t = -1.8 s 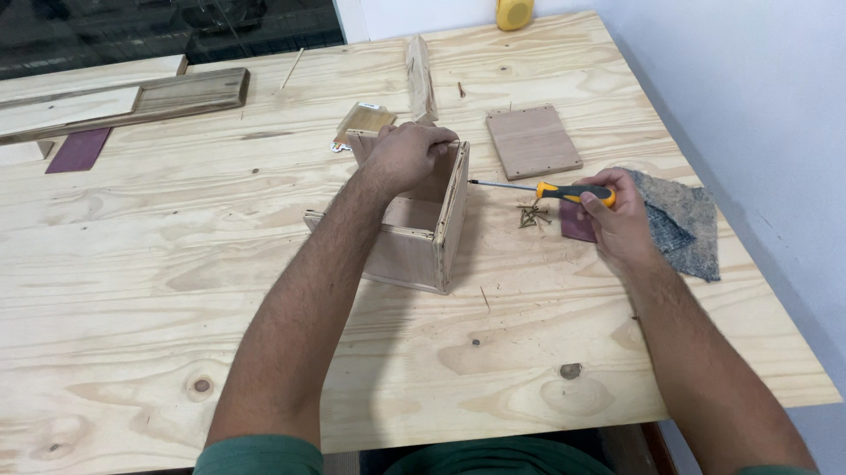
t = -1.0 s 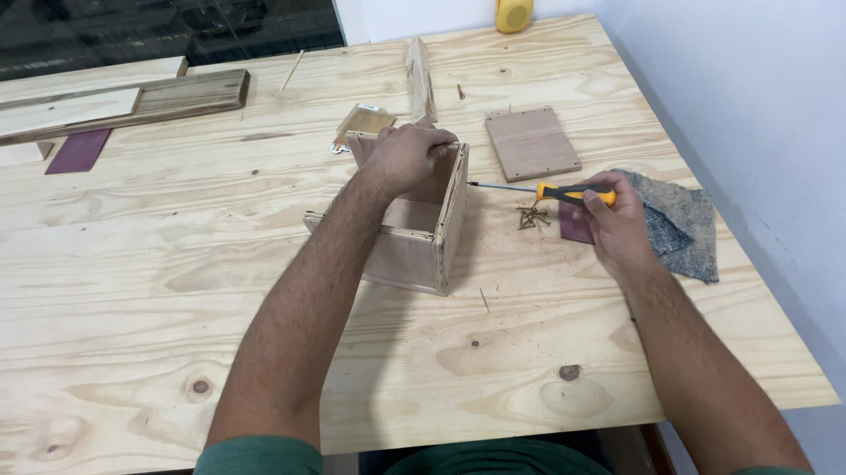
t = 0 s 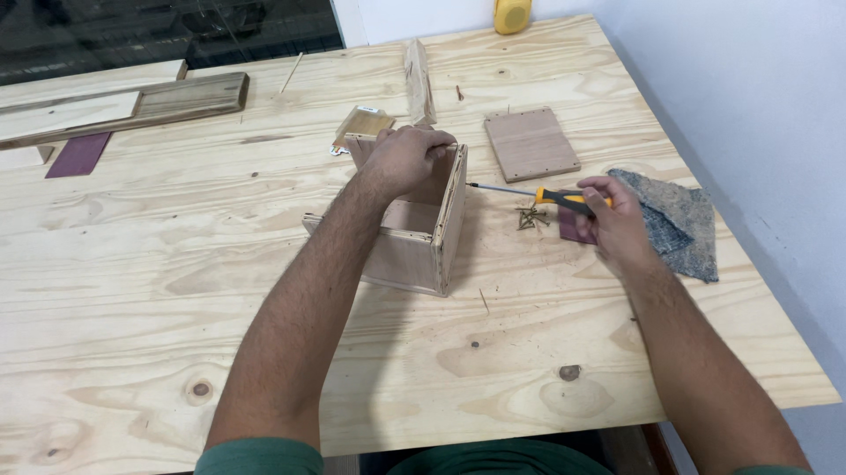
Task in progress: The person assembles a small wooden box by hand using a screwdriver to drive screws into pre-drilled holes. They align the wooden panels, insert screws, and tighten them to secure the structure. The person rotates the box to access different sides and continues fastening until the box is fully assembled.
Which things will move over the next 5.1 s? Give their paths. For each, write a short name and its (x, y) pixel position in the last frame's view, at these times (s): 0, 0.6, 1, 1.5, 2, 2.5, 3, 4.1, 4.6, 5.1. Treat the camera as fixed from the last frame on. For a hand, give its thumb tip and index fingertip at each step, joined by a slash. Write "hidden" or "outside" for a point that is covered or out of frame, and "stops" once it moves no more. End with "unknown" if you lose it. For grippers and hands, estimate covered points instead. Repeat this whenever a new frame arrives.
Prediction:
yellow and black screwdriver: (545, 195) (544, 198) (544, 199) (548, 192) (542, 205) (570, 189) (579, 196) stops
brass screw: (468, 183) (468, 185) (470, 185) (470, 185) (471, 186) (471, 185) (471, 185) (471, 187) (497, 198) (504, 216)
right hand: (589, 190)/(583, 183) (603, 191)/(586, 186) (596, 193)/(587, 186) (599, 192)/(594, 173) (585, 198)/(572, 199) (600, 193)/(601, 177) (600, 211)/(600, 193) (482, 175)/(470, 199) (502, 199)/(505, 196) (596, 220)/(595, 194)

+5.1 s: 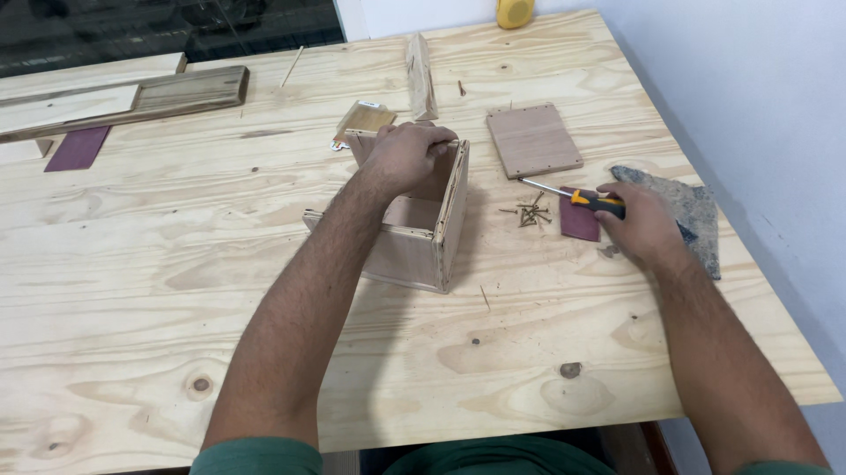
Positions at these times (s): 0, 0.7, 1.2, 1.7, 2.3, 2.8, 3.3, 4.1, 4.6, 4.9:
yellow and black screwdriver: (579, 197) (542, 206) stops
right hand: (600, 216)/(599, 189) (575, 201)/(585, 197) (571, 201)/(580, 198) (568, 208)/(574, 198) (577, 204)/(573, 201) (573, 208)/(565, 206) (564, 219)/(569, 194) (598, 192)/(577, 187) (575, 200)/(579, 185) (580, 202)/(574, 193)

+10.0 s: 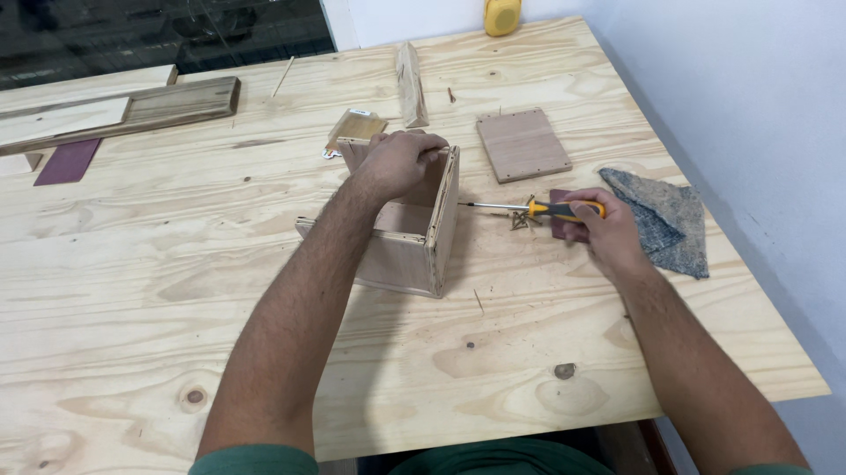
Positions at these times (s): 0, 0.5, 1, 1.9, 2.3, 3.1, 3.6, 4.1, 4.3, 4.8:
yellow and black screwdriver: (537, 208) (537, 209) (553, 206) (566, 213) (566, 213) (566, 213) (548, 202) (545, 213) stops
plywood side panel: (394, 174) (394, 173) (393, 176) (393, 176) (390, 147) (511, 140) stops
brass screw: (464, 203) (463, 204) (461, 207) (485, 219) stops
left hand: (437, 154)/(446, 150) (437, 154)/(447, 149) (437, 154)/(446, 149) (435, 156)/(445, 150) (417, 133)/(430, 118) (416, 272)/(399, 236) (428, 253)/(406, 235) (449, 246)/(445, 210) stops
right hand: (574, 205)/(569, 196) (570, 205)/(565, 198) (574, 215)/(569, 199) (491, 220)/(493, 218) (438, 148)/(445, 101) (517, 173)/(514, 169) (566, 224)/(565, 199) (598, 197)/(605, 187) stops

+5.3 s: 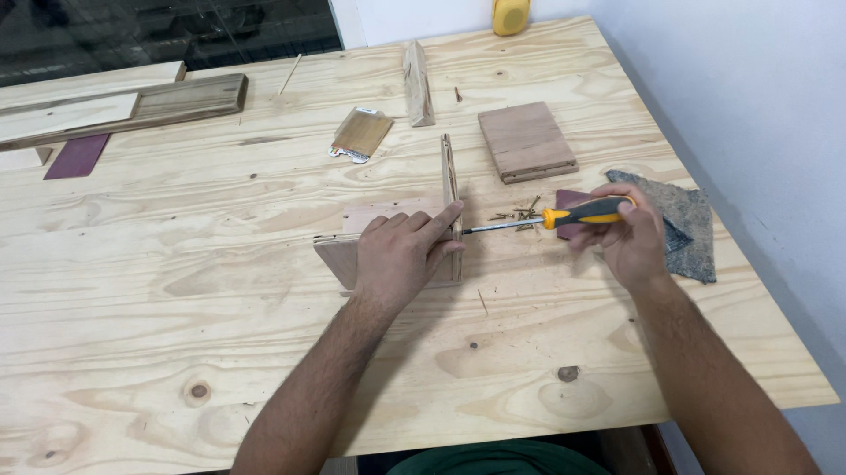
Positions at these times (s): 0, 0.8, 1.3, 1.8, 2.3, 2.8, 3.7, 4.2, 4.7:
yellow and black screwdriver: (553, 218) (556, 220) (556, 219) (556, 220) (559, 220) (563, 217) (568, 212) (595, 202) (586, 211)
right hand: (624, 202)/(597, 195) (608, 218)/(612, 200) (615, 205)/(605, 197) (616, 201)/(605, 189) (620, 194)/(602, 190) (629, 193)/(610, 181) (621, 222)/(621, 173) (633, 206)/(625, 191) (501, 220)/(479, 232)

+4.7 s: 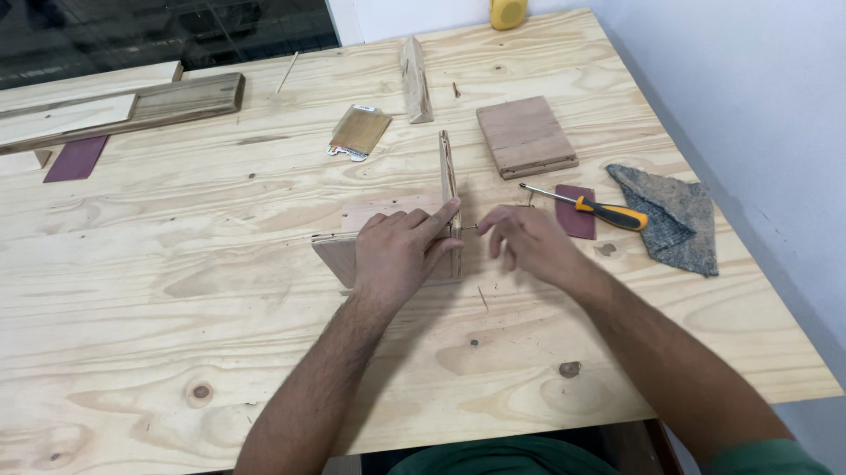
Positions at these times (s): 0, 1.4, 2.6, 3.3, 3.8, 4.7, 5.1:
yellow and black screwdriver: (586, 205) (578, 220) (536, 250) (532, 249) (532, 249) (529, 239) (529, 241)
left hand: (456, 244)/(452, 207) (454, 254)/(457, 210) (425, 237)/(419, 185) (422, 236)/(416, 184) (452, 242)/(454, 197) (450, 237)/(449, 194) (462, 215)/(455, 190)
right hand: (500, 215)/(479, 227) (621, 202)/(639, 189) (575, 236)/(587, 226) (570, 240)/(582, 228) (571, 227)/(563, 238) (562, 220)/(557, 225) (560, 226)/(555, 225)

